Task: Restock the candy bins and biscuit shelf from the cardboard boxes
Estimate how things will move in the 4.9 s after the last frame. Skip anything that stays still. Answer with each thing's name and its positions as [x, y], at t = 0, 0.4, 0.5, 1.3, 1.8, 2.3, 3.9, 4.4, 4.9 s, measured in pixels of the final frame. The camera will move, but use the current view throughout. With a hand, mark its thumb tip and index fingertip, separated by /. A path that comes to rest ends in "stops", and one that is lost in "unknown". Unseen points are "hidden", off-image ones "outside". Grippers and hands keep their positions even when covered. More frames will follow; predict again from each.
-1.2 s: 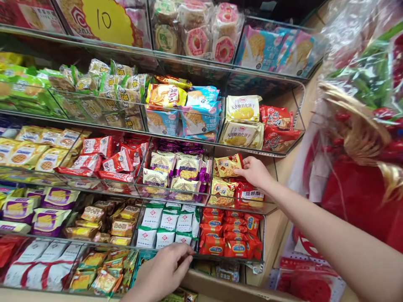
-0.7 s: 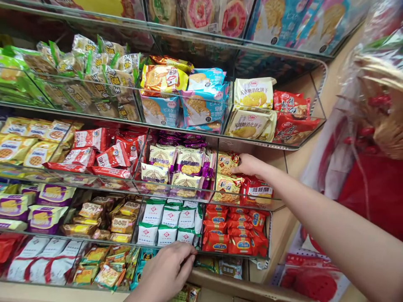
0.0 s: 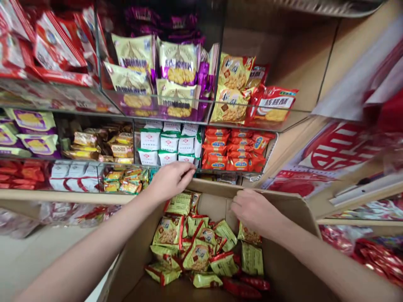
red walnut biscuit packet: [255, 283] [255, 283] [255, 283] [255, 283] [255, 283] [228, 202] [227, 190] [293, 50] hidden
left hand: [192, 172]/[195, 171] [194, 174]/[195, 173] [194, 174]/[196, 173] [193, 175]/[194, 173] [194, 175]/[194, 173] [224, 177]/[222, 185] [231, 188]/[229, 180] [196, 167]/[198, 172] [191, 173]/[192, 178]
right hand: [233, 211]/[233, 214] [227, 238]/[227, 235] [224, 240]/[223, 237] [221, 221]/[222, 222] [235, 260]/[234, 257] [246, 195]/[243, 192] [245, 197]/[240, 179] [316, 47]/[309, 40] unknown

